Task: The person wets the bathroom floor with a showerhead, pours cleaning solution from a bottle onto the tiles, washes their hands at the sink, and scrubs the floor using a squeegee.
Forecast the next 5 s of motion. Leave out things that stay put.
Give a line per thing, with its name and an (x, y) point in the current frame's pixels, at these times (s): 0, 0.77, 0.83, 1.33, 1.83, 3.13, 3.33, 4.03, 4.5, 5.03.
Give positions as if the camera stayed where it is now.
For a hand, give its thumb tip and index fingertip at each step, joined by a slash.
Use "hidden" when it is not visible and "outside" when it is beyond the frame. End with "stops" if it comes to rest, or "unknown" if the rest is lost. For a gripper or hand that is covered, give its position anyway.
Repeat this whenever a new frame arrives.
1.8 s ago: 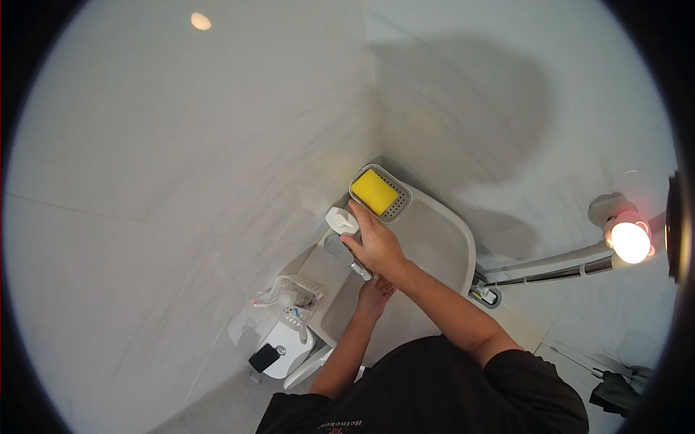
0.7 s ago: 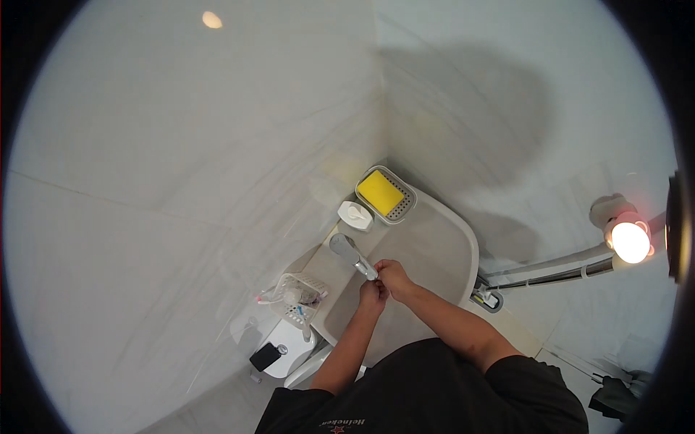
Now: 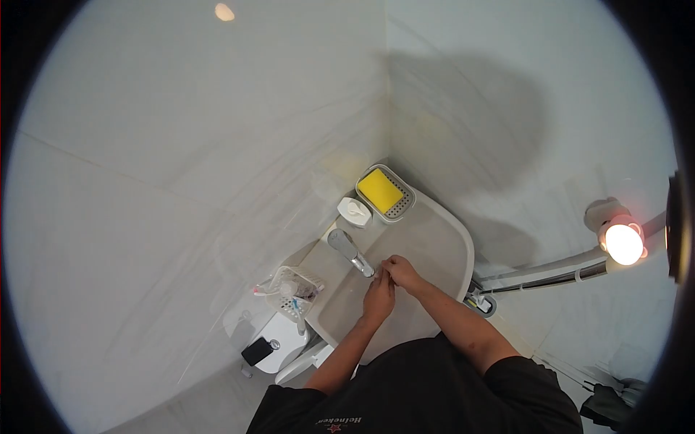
left hand: (390, 280)/(386, 263) (385, 289)/(372, 269) (388, 292)/(374, 272) (400, 335)/(400, 311) (445, 407)/(420, 409) outside/(501, 431) outside outside outside outside
right hand: (385, 259)/(383, 271) (384, 284)/(384, 283) (385, 286)/(387, 286) (403, 303)/(400, 319) (440, 368)/(424, 353) outside outside outside outside outside

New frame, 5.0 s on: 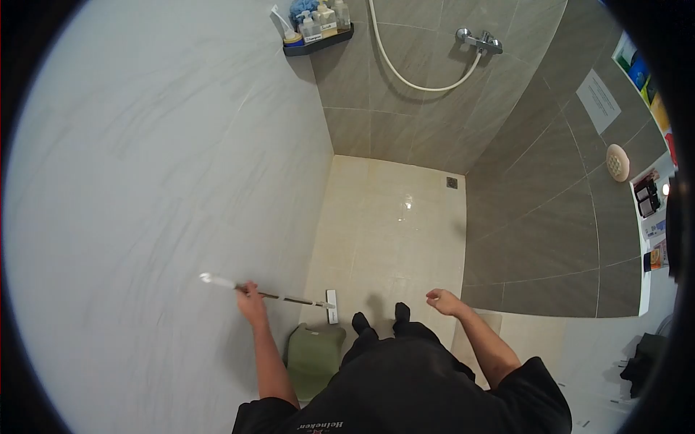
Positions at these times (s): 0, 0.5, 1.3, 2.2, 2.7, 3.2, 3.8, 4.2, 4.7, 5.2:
long-handled floor squeegee with white head: (278, 297) (397, 301) (457, 315) (402, 224) (428, 283) (418, 264) (389, 217) (408, 251) (364, 192) (385, 222)
left hand: (254, 282)/(252, 284) (431, 327)/(433, 322) (411, 283)/(409, 273) (343, 277)/(337, 270) (115, 218)/(107, 215) (113, 233)/(103, 226) (122, 229)/(106, 221) (122, 237)/(106, 230) (367, 198)/(366, 170) (405, 198)/(400, 196)
right hand: (430, 297)/(430, 294) (447, 300)/(424, 319) (490, 373)/(491, 366) (445, 244)/(447, 245) (474, 326)/(482, 330) (460, 301)/(470, 304) (409, 243)/(420, 255) (442, 286)/(453, 292) (379, 195)/(375, 188) (396, 190)/(404, 193)

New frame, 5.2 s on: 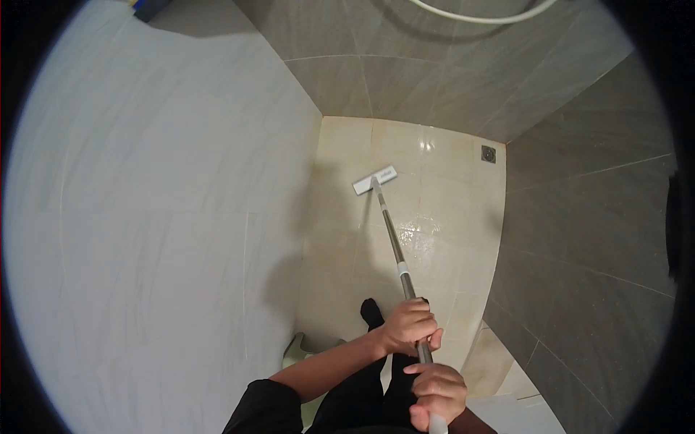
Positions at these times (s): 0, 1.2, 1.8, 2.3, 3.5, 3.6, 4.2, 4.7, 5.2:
long-handled floor squeegee with white head: (401, 264) (423, 235) (354, 246) (462, 328) (499, 319) (518, 338) (523, 340) (522, 283) (527, 280)
left hand: (432, 319)/(423, 320) (423, 283)/(424, 281) (355, 295)/(351, 292) (493, 348)/(493, 347) (482, 327)/(483, 328) (504, 353)/(504, 352) (510, 397)/(519, 390) (522, 413)/(517, 421) (533, 404)/(526, 405)
right hand: (408, 390)/(420, 390) (421, 327)/(434, 330) (332, 357)/(346, 347) (538, 391)/(533, 392) (520, 377)/(523, 375) (532, 401)/(539, 398) (502, 418)/(511, 405) (508, 344)/(505, 346) (513, 336)/(506, 345)

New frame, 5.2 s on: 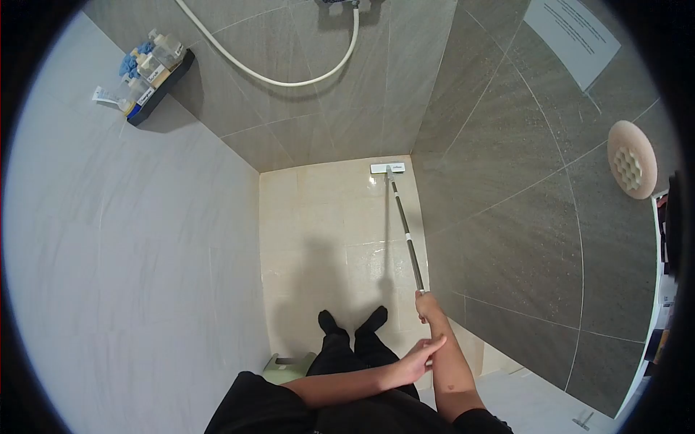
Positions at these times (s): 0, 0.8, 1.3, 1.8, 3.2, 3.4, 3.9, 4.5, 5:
long-handled floor squeegee with white head: (408, 235) (399, 228) (395, 296) (370, 299) (331, 267) (296, 252) (352, 307) (275, 240) (305, 267)
left hand: (440, 334)/(444, 344) (421, 342)/(431, 347) (278, 321)/(284, 317) (259, 353)/(261, 350) (259, 402)/(254, 395) (164, 400)/(155, 395) (91, 382)/(79, 392) (88, 376)/(76, 386) (60, 335)/(46, 344)
right hand: (418, 288)/(419, 302) (408, 278)/(412, 295) (419, 372)/(430, 377) (400, 373)/(413, 383) (355, 310)/(368, 326) (323, 286)/(338, 300) (403, 368)/(424, 376) (311, 275)/(312, 262) (378, 277)/(373, 267)

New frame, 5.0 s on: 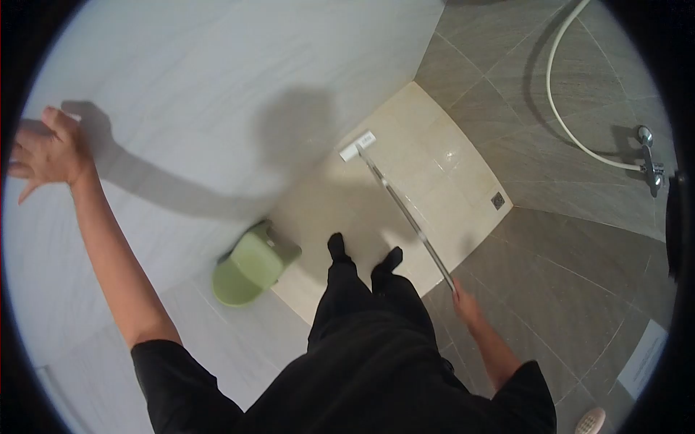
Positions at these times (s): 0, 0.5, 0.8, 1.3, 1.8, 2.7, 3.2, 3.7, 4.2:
long-handled floor squeegee with white head: (412, 220) (443, 240) (418, 216) (410, 217) (418, 208) (451, 212) (466, 221) (466, 268) (484, 275)
right hand: (455, 294)/(457, 281) (497, 305)/(501, 305) (470, 276)/(477, 281) (461, 273)/(471, 278) (469, 265)/(480, 272) (470, 270)/(478, 283) (478, 283)/(481, 299) (460, 330)/(461, 339) (456, 327)/(462, 323)

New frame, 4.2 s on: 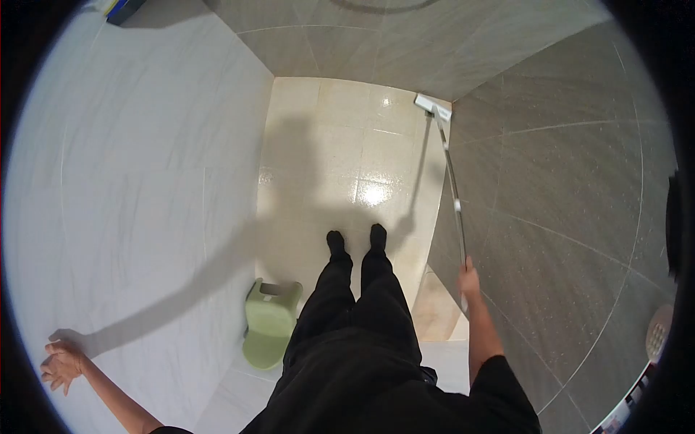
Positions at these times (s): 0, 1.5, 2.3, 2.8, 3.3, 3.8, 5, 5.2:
long-handled floor squeegee with white head: (456, 197) (455, 223) (458, 243) (410, 248) (412, 186) (382, 265) (399, 233) (400, 186)
right hand: (462, 268)/(468, 259) (449, 279)/(449, 281) (456, 315)/(463, 300) (421, 339)/(429, 323) (408, 267)/(419, 252) (409, 356)/(418, 340) (436, 328)/(446, 327) (450, 263)/(460, 259)

